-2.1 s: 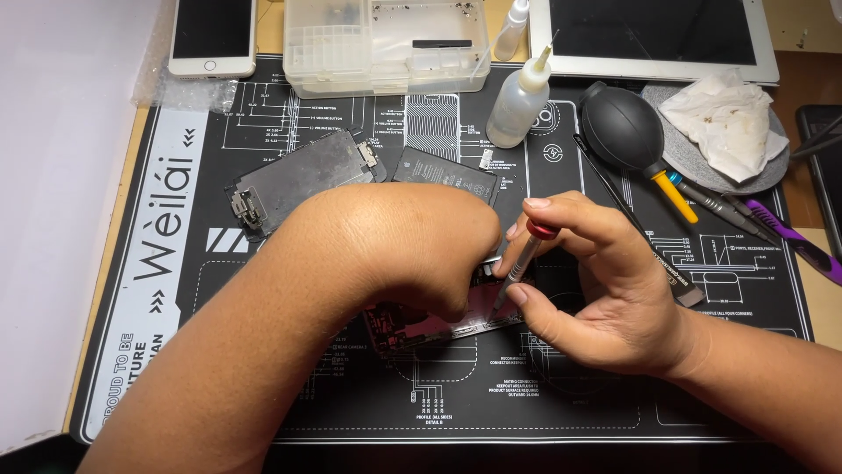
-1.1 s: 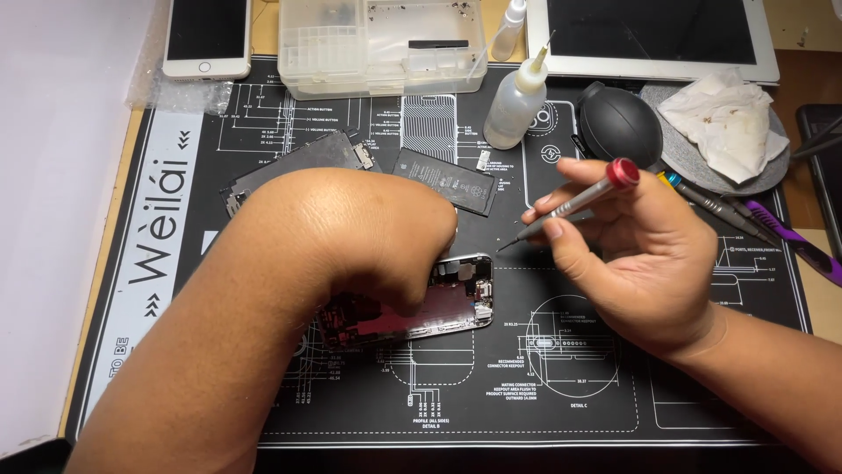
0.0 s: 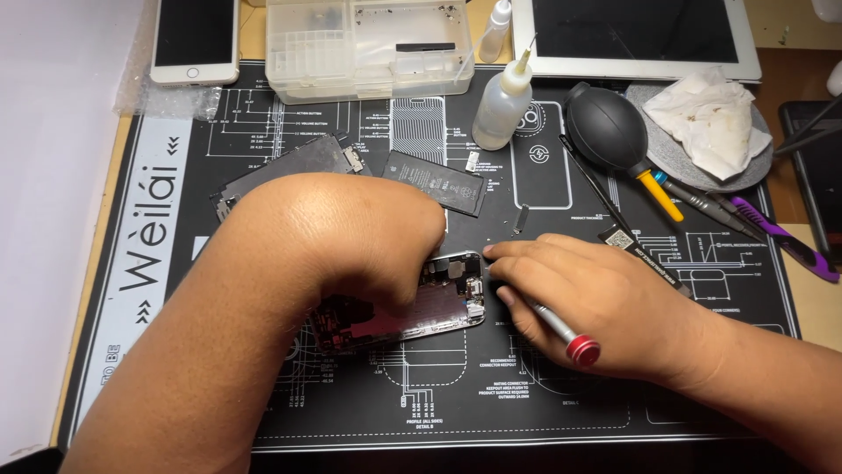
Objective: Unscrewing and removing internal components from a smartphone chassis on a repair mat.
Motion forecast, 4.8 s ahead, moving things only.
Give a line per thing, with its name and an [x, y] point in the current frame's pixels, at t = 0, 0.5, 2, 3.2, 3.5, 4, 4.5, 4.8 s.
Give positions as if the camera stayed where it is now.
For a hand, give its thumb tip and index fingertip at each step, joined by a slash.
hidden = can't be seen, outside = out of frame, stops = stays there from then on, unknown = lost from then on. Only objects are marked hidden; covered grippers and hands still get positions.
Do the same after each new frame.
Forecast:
silver precision screwdriver with red cap: [549, 317] [643, 328] [567, 346] [552, 389] [535, 379] [502, 339] [497, 358] [487, 360]
left hand: [349, 320]/[358, 317] [360, 311]/[364, 305] [453, 325]/[410, 294] [425, 293]/[395, 312] [449, 318]/[408, 301] [445, 305]/[387, 299] [446, 311]/[400, 288] [444, 315]/[410, 278]
right hand: [506, 293]/[494, 276] [560, 311]/[527, 272] [494, 351]/[493, 339] [516, 350]/[484, 333] [505, 351]/[475, 324] [458, 312]/[456, 300] [456, 317]/[450, 305] [447, 321]/[453, 307]

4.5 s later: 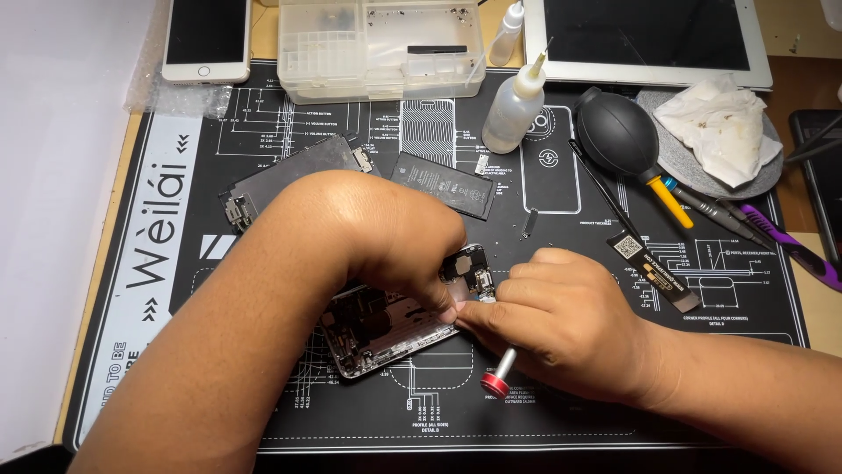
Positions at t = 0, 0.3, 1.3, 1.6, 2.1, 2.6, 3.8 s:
silver precision screwdriver with red cap: [507, 361] [496, 363] [549, 317] [524, 259] [550, 247] [658, 333] [520, 291]
opened smartphone chassis: [405, 316] [406, 316] [391, 314] [386, 314] [392, 314] [449, 328] [444, 337]
tiny metal bracket: hidden hidden hidden [488, 236] [472, 225] hidden hidden
left hand: [455, 313]/[408, 289] [453, 317]/[419, 279] [399, 323]/[383, 296] [391, 318]/[373, 304] [394, 312]/[375, 307] [477, 328]/[456, 299] [415, 357]/[472, 338]
right hand: [466, 319]/[460, 307] [457, 323]/[463, 309] [517, 285]/[506, 264] [528, 248]/[500, 231] [521, 239]/[511, 227] [624, 350]/[635, 285] [503, 326]/[530, 246]

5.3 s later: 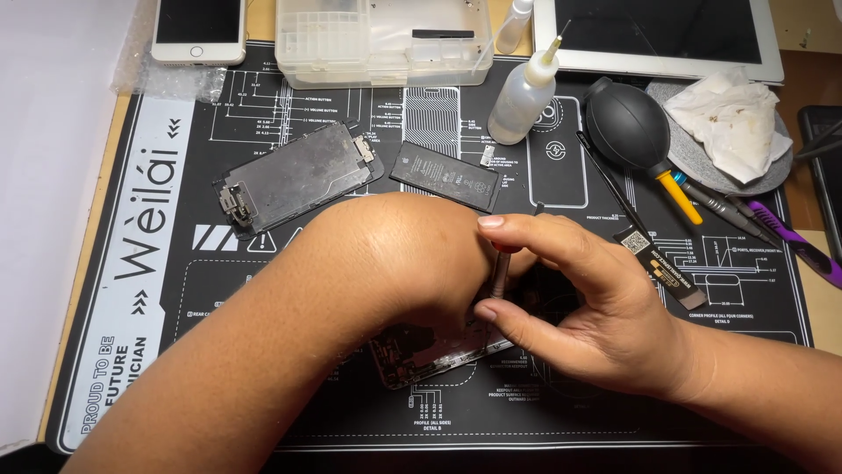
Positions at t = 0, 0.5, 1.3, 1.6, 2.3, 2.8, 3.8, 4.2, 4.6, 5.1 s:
left hand: [418, 354]/[437, 343] [434, 347]/[473, 320] [443, 341]/[465, 308] [425, 358]/[474, 311] [418, 356]/[419, 341] [423, 358]/[445, 329] [418, 358]/[450, 325] [417, 358]/[433, 323] [417, 361]/[454, 315] [418, 358]/[424, 329]
right hand: [485, 312]/[493, 227] [494, 303]/[484, 212] [491, 313]/[500, 219] [497, 307]/[501, 218] [502, 311]/[513, 213] [498, 311]/[503, 214] [488, 311]/[492, 207] [501, 303]/[497, 209] [510, 294]/[501, 207] [507, 300]/[512, 202]

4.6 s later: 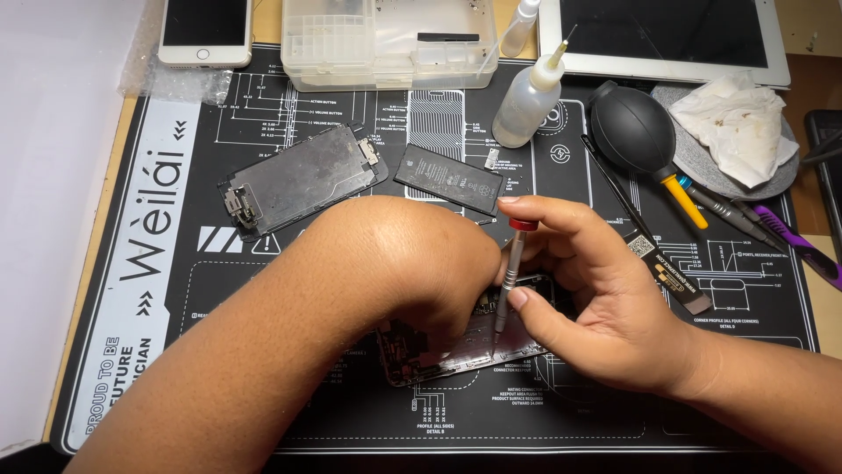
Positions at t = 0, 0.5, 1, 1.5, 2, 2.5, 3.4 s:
silver precision screwdriver with red cap: [510, 274] [519, 273] [662, 218] [622, 185] [577, 210] [556, 230] [569, 214]
opened smartphone chassis: [464, 336] [465, 334] [454, 328] stops
left hand: [422, 363]/[459, 317] [422, 360]/[429, 330] [401, 357]/[402, 325] [414, 284]/[426, 294] [433, 316]/[446, 280] [445, 309]/[429, 284] [435, 255]/[438, 253]
right hand: [515, 296]/[506, 209] [512, 302]/[517, 204] [648, 229]/[795, 148] [611, 200]/[711, 125] [566, 225]/[580, 187] [545, 244]/[555, 221] [559, 225]/[572, 199]

